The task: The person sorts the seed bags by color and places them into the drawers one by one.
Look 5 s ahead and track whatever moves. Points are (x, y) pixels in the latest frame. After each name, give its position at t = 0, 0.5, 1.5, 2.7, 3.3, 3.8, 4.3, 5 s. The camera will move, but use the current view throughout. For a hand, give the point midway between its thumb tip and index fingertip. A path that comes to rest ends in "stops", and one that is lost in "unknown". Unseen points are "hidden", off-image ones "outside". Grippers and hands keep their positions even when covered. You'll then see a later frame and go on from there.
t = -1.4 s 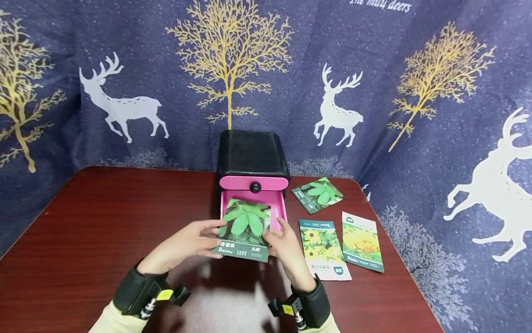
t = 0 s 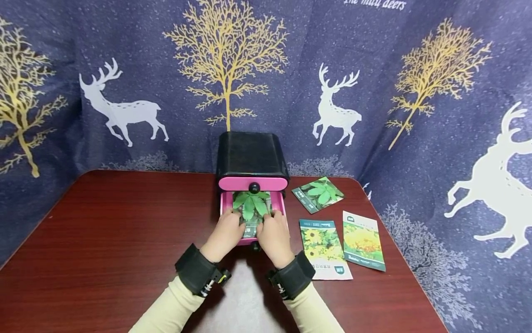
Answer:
green leaf seed packet: (318, 194) (318, 194) (318, 194) (318, 192) (317, 192) (321, 189) (324, 189) (325, 204)
left hand: (241, 225) (243, 228) (255, 253) (257, 253) (259, 252) (259, 252) (260, 255) (269, 242)
right hand: (261, 223) (261, 225) (275, 214) (310, 209) (307, 210) (320, 201) (334, 196) (336, 215)

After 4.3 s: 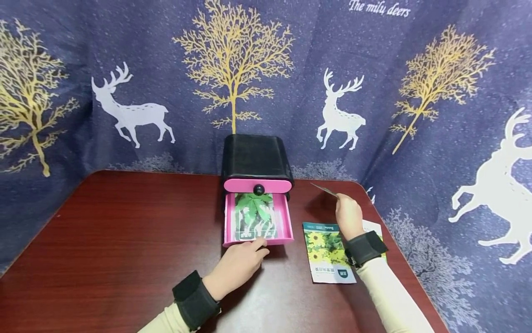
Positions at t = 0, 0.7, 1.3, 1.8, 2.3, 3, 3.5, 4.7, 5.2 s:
green leaf seed packet: (327, 191) (329, 206) (306, 228) (286, 235) (263, 230) (261, 237) (258, 228) (256, 214) (256, 214)
left hand: (264, 256) (274, 243) (271, 226) (267, 233) (245, 238) (242, 241) (238, 229) (246, 214) (247, 213)
right hand: (338, 199) (340, 218) (324, 243) (302, 254) (295, 237) (281, 231) (275, 222) (263, 221) (263, 222)

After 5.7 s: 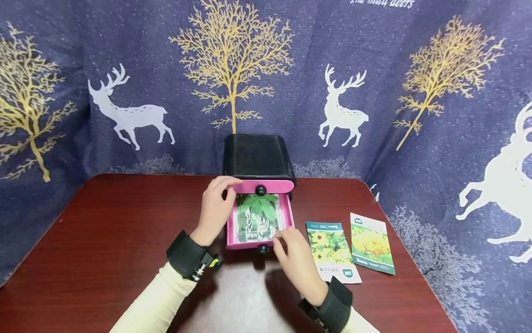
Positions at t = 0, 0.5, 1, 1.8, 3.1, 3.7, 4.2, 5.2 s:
pink drawer with black knob: (261, 224) (260, 224) (260, 222) (260, 218) (259, 204) stops
right hand: (273, 240) (265, 256) (259, 256) (258, 246) (255, 214) (254, 210) (260, 218) (254, 236)

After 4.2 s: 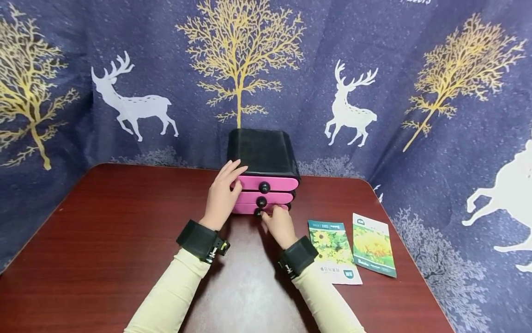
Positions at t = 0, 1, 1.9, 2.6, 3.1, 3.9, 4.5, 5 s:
sunflower seed packet: (334, 252) (334, 252) (334, 252) (334, 252) (328, 247) (319, 255) (321, 255) (311, 246)
pink drawer with black knob: (258, 209) (259, 217) (258, 225) stops
right hand: (263, 216) (257, 233) (258, 249) (287, 242) (326, 252) (321, 258) (340, 246) (326, 240)

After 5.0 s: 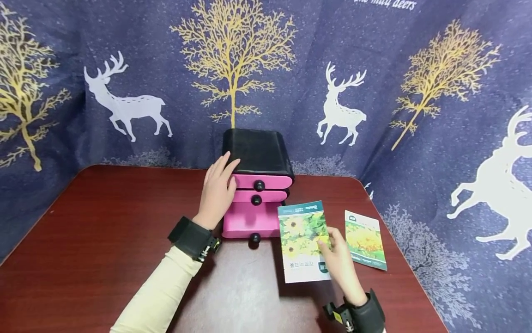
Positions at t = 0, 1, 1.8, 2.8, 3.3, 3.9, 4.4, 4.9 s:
sunflower seed packet: (305, 241) (264, 244) (257, 225) (254, 213) (256, 213) (252, 213) stops
left hand: (233, 170) (251, 243) (237, 229) (234, 217) (237, 219) (243, 218) (255, 233) (261, 243)
right hand: (319, 236) (276, 237) (266, 234) (263, 222) (264, 225) (296, 218) (362, 235) (367, 241)

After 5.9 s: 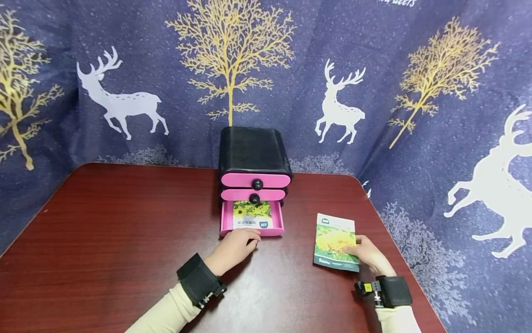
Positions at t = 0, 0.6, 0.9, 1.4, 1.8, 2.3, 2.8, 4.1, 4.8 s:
yellow-orange flower seed packet: (336, 242) (298, 245) (277, 243) (266, 226) (261, 219) (255, 216) stops
left hand: (259, 241) (257, 235) (256, 236) (248, 230) (244, 221) (238, 219) (239, 218) (230, 172) (231, 171)
right hand: (343, 246) (305, 240) (286, 237) (274, 224) (272, 220) (263, 219) (261, 217) (255, 249) (252, 244)

